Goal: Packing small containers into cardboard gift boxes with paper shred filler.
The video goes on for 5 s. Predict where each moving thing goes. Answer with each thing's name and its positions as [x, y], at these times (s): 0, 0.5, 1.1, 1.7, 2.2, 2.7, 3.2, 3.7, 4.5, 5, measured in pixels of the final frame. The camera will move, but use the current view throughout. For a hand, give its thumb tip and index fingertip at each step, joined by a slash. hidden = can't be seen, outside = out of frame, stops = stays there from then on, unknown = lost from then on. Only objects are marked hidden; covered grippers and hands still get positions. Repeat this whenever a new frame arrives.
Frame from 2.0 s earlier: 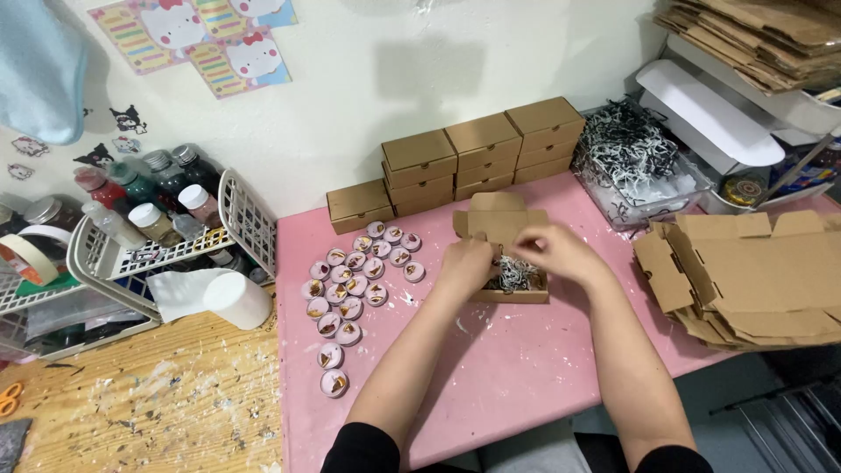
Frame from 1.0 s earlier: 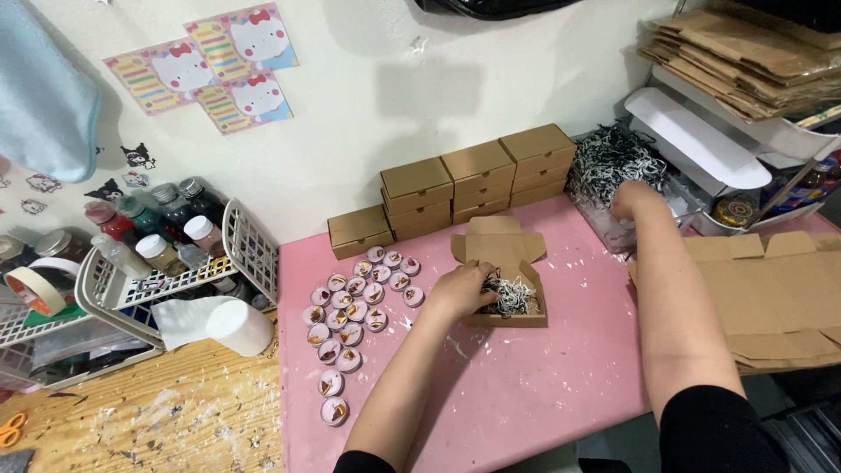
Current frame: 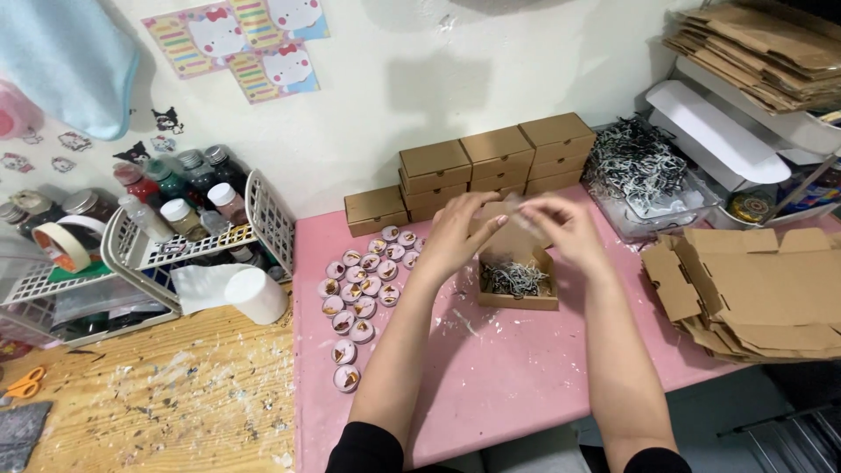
small clear plastic bag: [515, 226] [480, 250] [485, 258] [479, 285] [472, 259] [426, 230] [429, 212] [453, 224] [434, 227] [446, 255]
small round lilac container: [425, 274] [425, 274] [425, 274] [425, 274] [425, 274] [425, 274] [425, 274] [425, 274] [433, 308] [482, 244]
left hand: [506, 221]/[497, 195] [481, 224]/[474, 203] [482, 233]/[474, 224] [486, 249]/[482, 240] [468, 231]/[457, 227] [416, 204]/[405, 204] [424, 208]/[414, 211] [435, 215]/[426, 218] [408, 211]/[402, 211] [430, 232]/[424, 236]
right hand: [526, 214]/[519, 210] [500, 235]/[500, 213] [498, 238]/[489, 224] [497, 247]/[488, 248] [495, 278]/[483, 271] [446, 289]/[464, 275] [431, 299]/[434, 276] [478, 253]/[481, 244] [434, 323]/[437, 298] [490, 263]/[476, 233]

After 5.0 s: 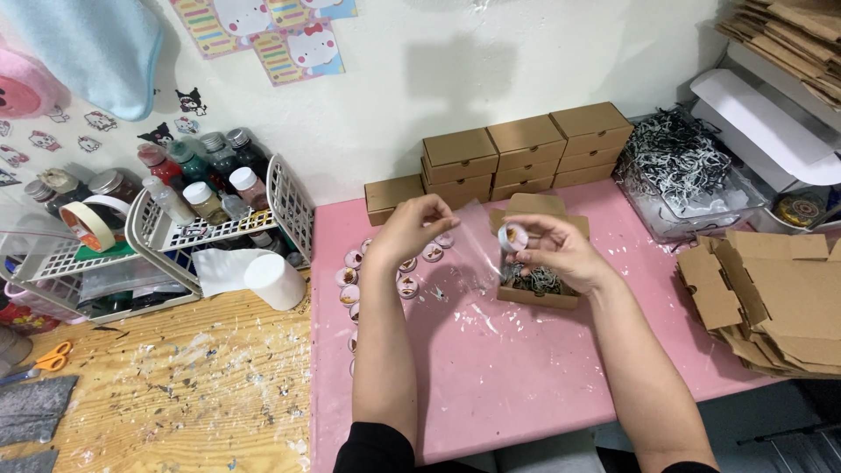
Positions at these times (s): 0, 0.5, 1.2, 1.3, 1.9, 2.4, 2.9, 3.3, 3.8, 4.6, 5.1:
black and white paper shred clump: [536, 279] [536, 279] [536, 279] [536, 279] [536, 279] [536, 279] [536, 279] [536, 279] [536, 279] [536, 279] [533, 261]
small clear plastic bag: [473, 247] [512, 300] [513, 293] [515, 294] [509, 290] [526, 231] [533, 226] [522, 265] [526, 271] [532, 275] [526, 266]
small round lilac container: [513, 238] [530, 228] [520, 246] [520, 246] [514, 274] [534, 248] [553, 235] [537, 266] [539, 271] [544, 278] [538, 270]
left hand: [458, 223]/[452, 226] [502, 275]/[498, 268] [508, 274]/[509, 265] [507, 269]/[509, 264] [508, 257]/[505, 253] [512, 216]/[506, 216] [496, 217]/[486, 199] [503, 313]/[480, 230] [520, 309]/[493, 240] [525, 309]/[499, 244] [522, 298]/[478, 234]
right hand: [519, 258]/[506, 226] [538, 244]/[533, 209] [533, 254]/[521, 233] [531, 253]/[521, 235] [523, 253]/[513, 251] [536, 245]/[528, 236] [558, 225]/[554, 214] [536, 257]/[529, 244] [532, 261]/[528, 253] [574, 248]/[563, 253] [566, 250]/[560, 255]

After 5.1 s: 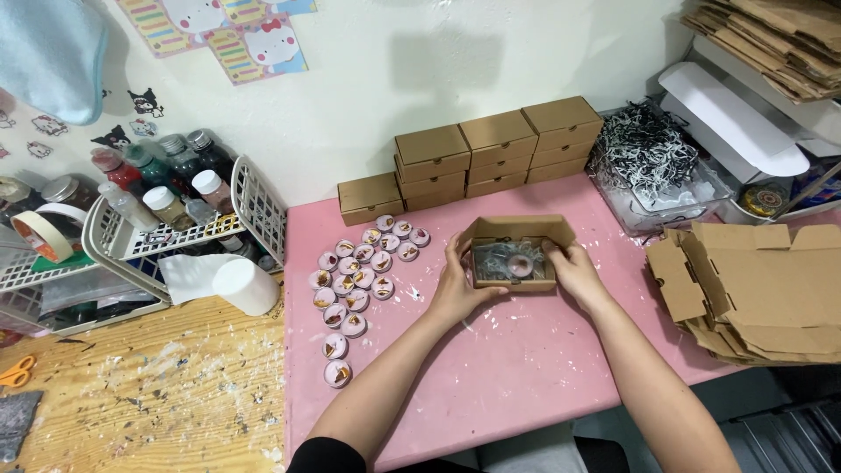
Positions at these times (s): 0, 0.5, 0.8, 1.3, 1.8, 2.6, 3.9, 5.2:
brown cardboard gift box: [514, 261] [506, 256] [506, 256] [503, 255] [501, 256] [446, 217] [375, 185] [367, 187]
left hand: [506, 293]/[460, 231] [498, 284]/[461, 234] [497, 282]/[461, 232] [485, 264]/[467, 237] [493, 272]/[469, 243] [446, 249]/[428, 204] [373, 185]/[336, 177] [517, 253]/[510, 245]
right hand: [548, 244]/[543, 248] [517, 267]/[532, 228] [538, 246]/[536, 231] [522, 269]/[521, 238] [528, 259]/[522, 244] [517, 226]/[510, 202] [579, 133]/[619, 113] [558, 290]/[547, 271]

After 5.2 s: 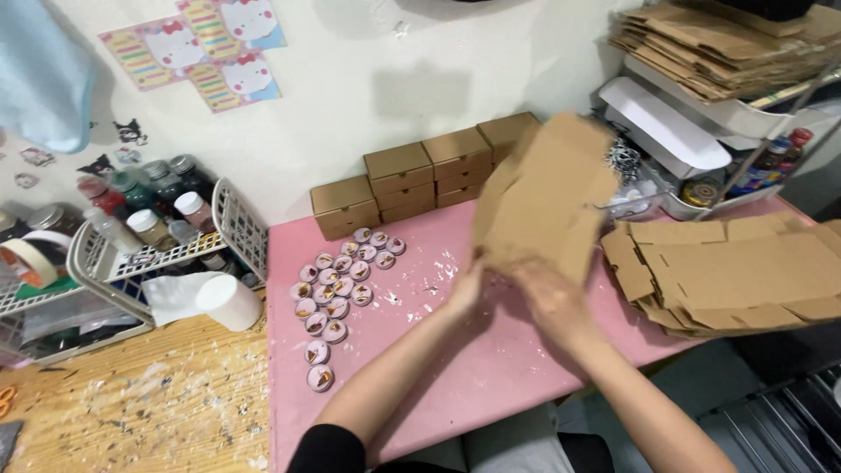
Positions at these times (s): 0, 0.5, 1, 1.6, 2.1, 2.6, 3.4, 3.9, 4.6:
brown cardboard gift box: [545, 204] [481, 254] [487, 261] [477, 271] [480, 277] [483, 274] [481, 274] [479, 270] [473, 270]
left hand: [488, 254]/[483, 249] [446, 291]/[424, 249] [468, 312]/[442, 251] [464, 297]/[441, 258] [477, 343]/[451, 255] [475, 316]/[457, 259] [473, 312]/[464, 305] [470, 307]/[471, 291] [466, 305]/[470, 289]
right hand: [525, 283]/[514, 266] [537, 264]/[524, 239] [530, 274]/[526, 238] [524, 313]/[512, 235] [494, 314]/[495, 256] [521, 267]/[497, 258] [500, 314]/[509, 304] [507, 277]/[506, 238] [568, 177]/[570, 160]

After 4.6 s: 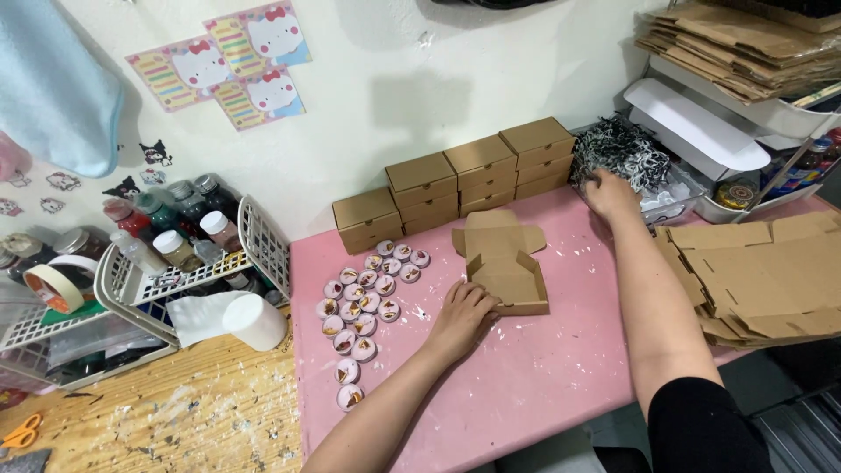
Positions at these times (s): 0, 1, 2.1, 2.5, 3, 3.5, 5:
black and white paper shred clump: hidden [616, 182] [552, 175] [507, 202] [509, 209] [487, 208] [512, 243]
left hand: [495, 317]/[497, 301] [603, 198]/[608, 164] [534, 173]/[534, 174] [493, 187]/[491, 185] [488, 196]/[487, 190] [469, 190]/[468, 186] [500, 231]/[503, 221]
right hand: [592, 183]/[593, 165] [624, 191]/[637, 172] [645, 164]/[652, 156] [641, 185]/[646, 148] [540, 230]/[535, 228] [675, 159]/[664, 156] [523, 252]/[511, 217]

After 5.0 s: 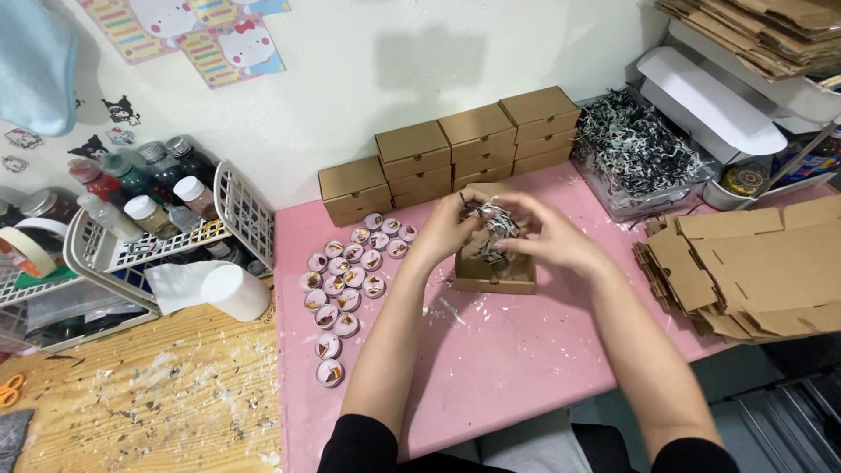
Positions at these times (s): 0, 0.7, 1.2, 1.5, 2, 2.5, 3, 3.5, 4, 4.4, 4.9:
black and white paper shred clump: [494, 230] [488, 259] [487, 257] [496, 248] [484, 258] [486, 258] [498, 261] [502, 264] [501, 261] [490, 270] [490, 270]
small clear plastic bag: hidden hidden hidden hidden hidden hidden hidden hidden [609, 178] [525, 201] [472, 260]
left hand: [482, 217]/[486, 205] [459, 254]/[469, 234] [459, 239]/[457, 238] [480, 245]/[476, 236] [468, 239]/[466, 222] [475, 231]/[477, 220] [490, 259]/[491, 244] [494, 263]/[493, 248] [501, 263]/[498, 246] [494, 221]/[481, 191] [468, 237]/[474, 211]
right hand: [505, 240]/[495, 202] [510, 260]/[503, 242] [505, 254]/[499, 245] [516, 240]/[510, 227] [500, 259]/[495, 247] [515, 251]/[498, 257] [626, 177]/[629, 178] [612, 199]/[624, 182] [609, 168]/[612, 162] [540, 196]/[541, 184] [482, 248]/[491, 224]

